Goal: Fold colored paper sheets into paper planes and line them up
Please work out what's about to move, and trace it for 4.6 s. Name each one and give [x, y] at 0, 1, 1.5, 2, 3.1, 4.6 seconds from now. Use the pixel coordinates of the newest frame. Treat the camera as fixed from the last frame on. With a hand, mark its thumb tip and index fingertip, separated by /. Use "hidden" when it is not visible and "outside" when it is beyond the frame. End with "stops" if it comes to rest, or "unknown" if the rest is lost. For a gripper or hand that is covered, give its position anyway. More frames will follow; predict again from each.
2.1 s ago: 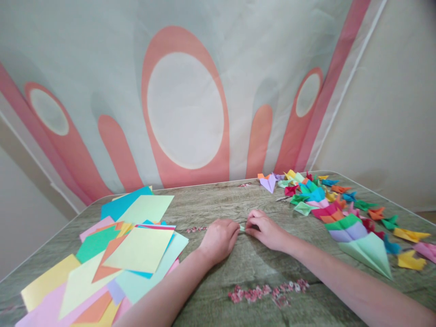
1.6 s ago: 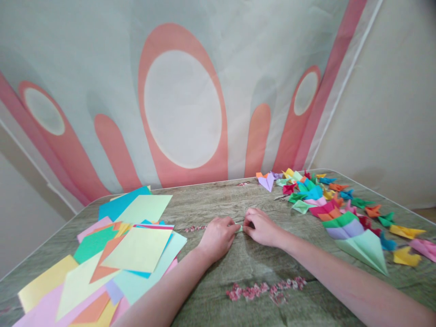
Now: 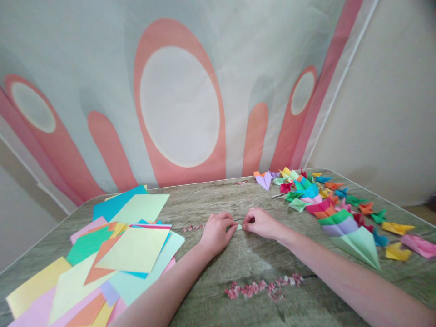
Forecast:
small light green paper plane: [239, 227] [241, 226] [239, 224] [237, 227] [230, 224] [229, 226]
left hand: [236, 227]/[238, 228] [236, 235]/[237, 230] [236, 236]/[238, 231] [236, 241]/[240, 229] [241, 251]/[238, 227] [233, 252]/[225, 224]
right hand: [244, 227]/[245, 228] [247, 222]/[246, 221] [245, 226]/[244, 216] [245, 227]/[244, 206] [240, 233]/[242, 235] [244, 236]/[237, 234]

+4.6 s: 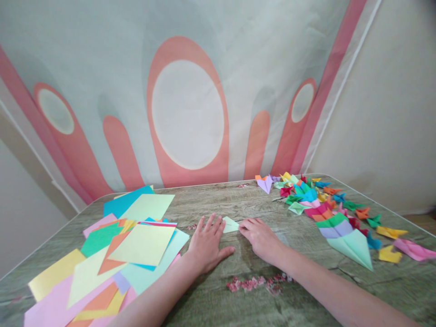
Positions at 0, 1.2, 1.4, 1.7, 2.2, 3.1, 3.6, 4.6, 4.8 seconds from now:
small light green paper plane: [231, 225] [230, 225] [229, 226] [235, 225] [235, 224] [241, 231] [238, 232] [237, 222] [235, 222]
left hand: [235, 249]/[227, 223] [280, 280]/[292, 288] [276, 271]/[282, 270] [238, 231]/[240, 218] [233, 232]/[231, 233] [240, 227]/[241, 228] [239, 224]/[239, 229] [240, 225]/[236, 217] [239, 224]/[236, 223]
right hand: [244, 234]/[238, 233] [244, 230]/[241, 234] [244, 232]/[242, 236] [242, 229]/[242, 231] [240, 229]/[240, 230] [245, 225]/[244, 230] [244, 222]/[246, 228] [246, 217]/[247, 218] [244, 219]/[244, 218]

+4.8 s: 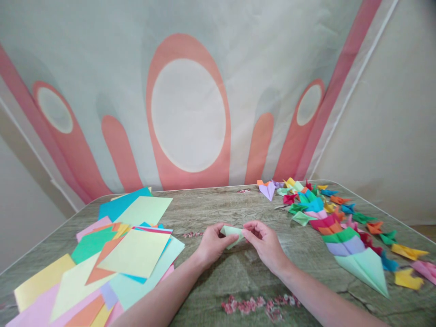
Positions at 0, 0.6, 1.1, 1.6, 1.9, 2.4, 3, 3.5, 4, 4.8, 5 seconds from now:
small light green paper plane: [234, 233] [234, 224] [227, 220] [228, 220] [227, 220] [229, 218] [236, 223] [237, 222] [241, 223] [244, 224] [243, 226]
left hand: [238, 236]/[235, 234] [241, 235]/[237, 223] [233, 227]/[233, 230] [226, 221]/[227, 232] [221, 218]/[226, 228] [234, 228]/[233, 232] [237, 235]/[236, 239] [232, 233]/[233, 233] [233, 237]/[237, 231] [235, 239]/[241, 229] [234, 239]/[241, 230]
right hand: [244, 231]/[244, 229] [245, 228]/[244, 219] [235, 229]/[239, 238] [236, 231]/[240, 240] [235, 232]/[239, 241] [237, 229]/[240, 239] [237, 229]/[240, 233] [236, 231]/[237, 235] [238, 230]/[239, 236] [241, 229]/[242, 235] [242, 227]/[243, 234]

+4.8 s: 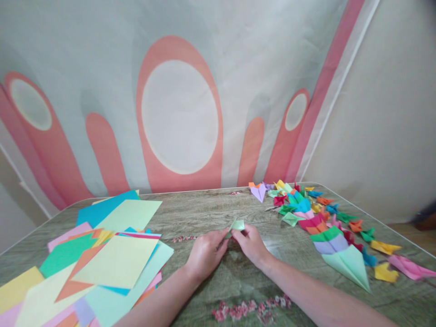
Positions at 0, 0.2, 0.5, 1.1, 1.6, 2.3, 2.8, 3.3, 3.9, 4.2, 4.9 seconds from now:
small light green paper plane: [236, 226] [235, 228] [227, 221] [234, 225] [237, 228] [236, 236] [229, 224] [236, 223] [237, 223] [240, 220] [238, 223]
left hand: [227, 242]/[233, 231] [226, 242]/[233, 232] [225, 234]/[232, 231] [230, 237]/[238, 236] [233, 240]/[235, 249] [234, 241]/[232, 252] [226, 231]/[225, 240] [229, 234]/[231, 243] [228, 234]/[226, 245] [222, 229]/[228, 239] [228, 233]/[224, 242]
right hand: [233, 231]/[234, 238] [234, 230]/[235, 236] [231, 232]/[229, 230] [232, 233]/[230, 232] [232, 233]/[236, 239] [234, 230]/[234, 237] [238, 221]/[233, 226] [235, 228]/[236, 234] [231, 233]/[231, 239] [235, 227]/[233, 232] [233, 233]/[233, 238]

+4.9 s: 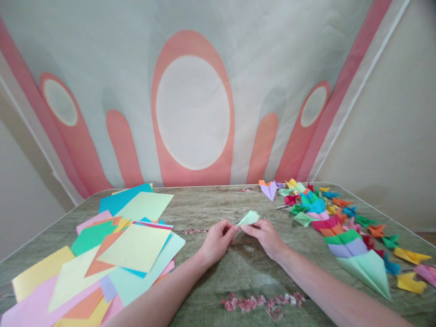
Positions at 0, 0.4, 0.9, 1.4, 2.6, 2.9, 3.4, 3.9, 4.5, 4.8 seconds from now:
small light green paper plane: [249, 219] [246, 217] [244, 216] [240, 211] [247, 219] [248, 221] [250, 226] stops
left hand: [238, 227]/[234, 236] [237, 226]/[233, 234] [236, 225]/[232, 234] [234, 221]/[230, 231] [236, 232]/[233, 236] [237, 233]/[239, 231] [236, 230]/[242, 226] [236, 227]/[234, 220] [236, 225]/[235, 225] [239, 232]/[238, 224]
right hand: [243, 227]/[243, 232] [245, 224]/[243, 229] [249, 218]/[250, 226] [251, 217]/[247, 223] [243, 229]/[243, 231] [243, 229]/[242, 230] [242, 232]/[241, 226] stops

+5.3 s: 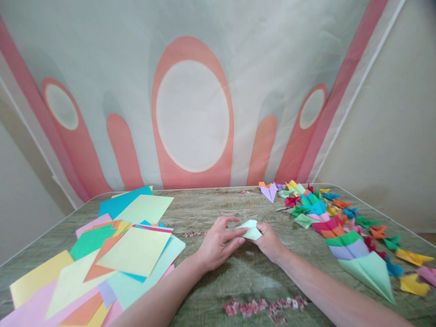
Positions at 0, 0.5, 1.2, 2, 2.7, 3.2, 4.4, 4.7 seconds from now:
small light green paper plane: [249, 230] [249, 231] [252, 223] [251, 222] [248, 227] [247, 229] [241, 208] [266, 190]
left hand: [243, 240]/[249, 231] [246, 246]/[251, 227] [236, 231]/[239, 231] [236, 231]/[236, 233] [243, 239]/[240, 227] [239, 233]/[238, 225] [237, 227]/[235, 225] [237, 230]/[235, 228]
right hand: [242, 237]/[239, 234] [240, 240]/[238, 236] [244, 232]/[244, 227] [243, 231]/[242, 226] [242, 237]/[242, 233] [240, 240]/[237, 232] [251, 218]/[247, 215] [268, 199]/[269, 198]

